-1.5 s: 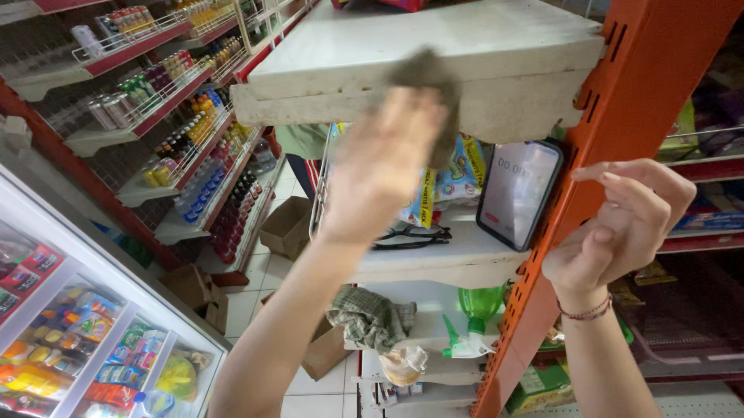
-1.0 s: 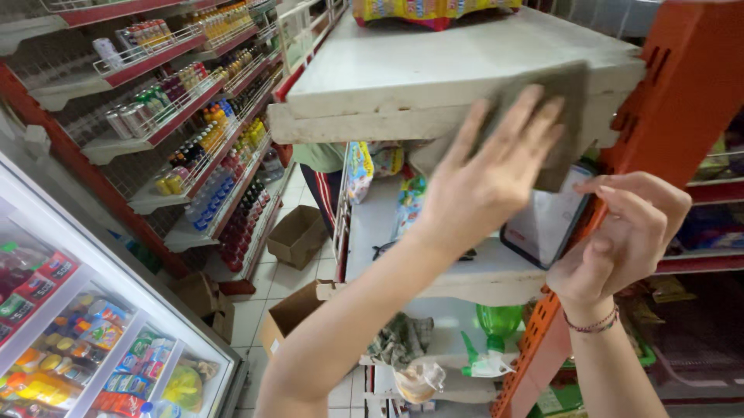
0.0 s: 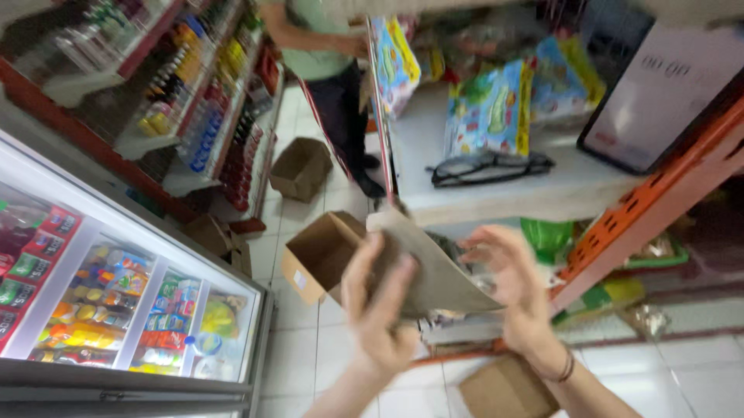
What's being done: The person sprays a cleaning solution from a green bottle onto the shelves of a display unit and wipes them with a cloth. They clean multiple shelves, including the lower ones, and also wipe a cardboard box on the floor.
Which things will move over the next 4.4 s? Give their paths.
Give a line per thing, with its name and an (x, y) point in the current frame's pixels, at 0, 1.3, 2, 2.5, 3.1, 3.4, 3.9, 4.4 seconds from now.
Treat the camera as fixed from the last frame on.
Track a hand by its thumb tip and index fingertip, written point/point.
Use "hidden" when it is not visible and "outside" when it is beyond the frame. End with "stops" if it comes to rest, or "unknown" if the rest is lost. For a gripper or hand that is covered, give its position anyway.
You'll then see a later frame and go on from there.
olive-brown cloth: (430, 274) (517, 318) (606, 273) (648, 272) (652, 281) (641, 277) (580, 266) outside
green checked cloth: (448, 251) (453, 317) (467, 224) (598, 212) (561, 208) (568, 218) (500, 227) (556, 100)
left hand: (402, 307)/(405, 260) (433, 332)/(412, 297) (472, 237)/(466, 213) (582, 226)/(604, 202) (544, 226)/(568, 200) (553, 237)/(580, 208) (478, 248)/(495, 219) (552, 144)/(564, 114)
right hand: (499, 299)/(491, 236) (524, 313)/(526, 300) (617, 259)/(617, 234) (701, 273)/(673, 236) (709, 281)/(675, 248) (694, 275)/(662, 241) (623, 256)/(600, 224) outside

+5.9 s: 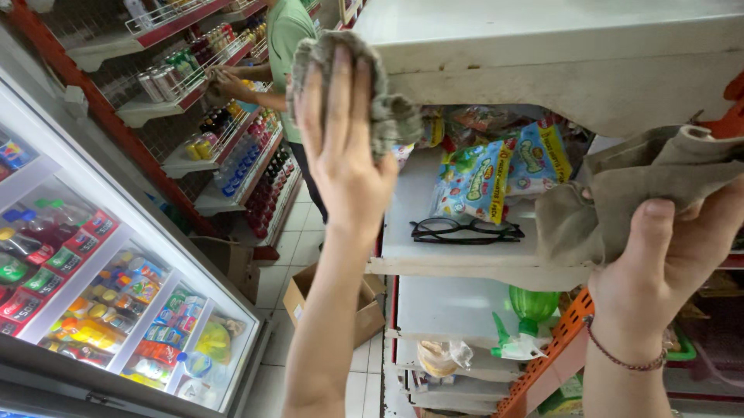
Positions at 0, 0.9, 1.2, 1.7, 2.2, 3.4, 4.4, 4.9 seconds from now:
olive-brown cloth: (625, 192) (666, 193) outside outside (614, 213) (553, 411) outside outside
green checked cloth: (358, 95) (508, 78) (656, 59) (526, 88) (354, 99) outside outside outside
green spray bottle: (529, 316) (529, 316) (529, 316) (529, 316) (529, 316) (529, 316) (523, 324) (584, 404)
left hand: (375, 122)/(362, 74) (524, 99)/(569, 61) (672, 110)/(714, 58) (560, 110)/(585, 81) (373, 113)/(393, 76) outside/(467, 398) (508, 370)/(516, 375) outside
right hand: (651, 204)/(693, 160) (689, 211)/(720, 182) outside outside (635, 230)/(657, 194) outside/(528, 396) outside outside

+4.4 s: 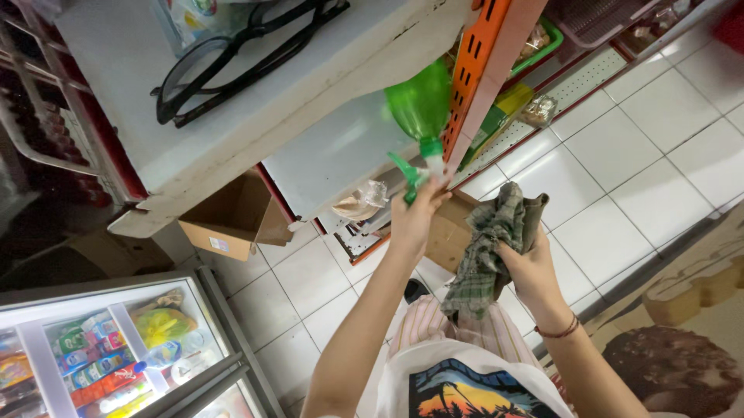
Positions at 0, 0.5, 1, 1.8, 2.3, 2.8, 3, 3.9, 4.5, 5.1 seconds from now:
olive-brown cloth: (531, 219) (636, 216) outside outside hidden hidden hidden outside hidden hidden
green checked cloth: (488, 250) (566, 229) (725, 222) outside outside outside outside outside outside outside
green spray bottle: (423, 125) (518, 199) outside outside outside outside outside outside outside outside
left hand: (429, 176)/(438, 173) (489, 268)/(485, 273) (713, 209)/(691, 197) outside outside outside outside outside outside outside
right hand: (497, 242)/(504, 211) (573, 231)/(600, 201) (736, 229)/outside outside outside outside outside outside outside outside

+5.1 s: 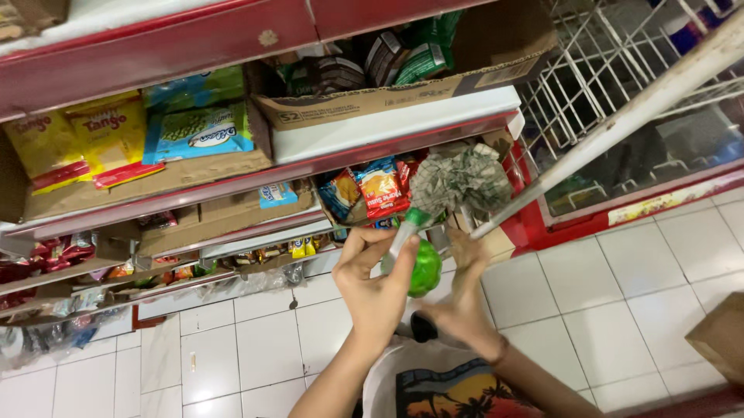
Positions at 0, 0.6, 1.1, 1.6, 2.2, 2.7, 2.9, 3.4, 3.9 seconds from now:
green spray bottle: (418, 258) (471, 243) (431, 249) (270, 285) (165, 306) (204, 239) (225, 226) (243, 217) (243, 216)
left hand: (413, 241)/(400, 231) (495, 222)/(458, 194) (450, 220)/(423, 202) (268, 246)/(255, 240) (147, 341)/(139, 286) (197, 277)/(196, 266) (223, 258)/(228, 248) (248, 231)/(267, 241) (258, 241)/(271, 258)
right hand: (413, 290)/(467, 240) (466, 294)/(457, 242) (428, 299)/(423, 248) (300, 326)/(285, 270) (231, 325)/(195, 291) (264, 273)/(262, 245) (267, 275)/(265, 247) (259, 279)/(256, 254) (268, 272)/(265, 253)

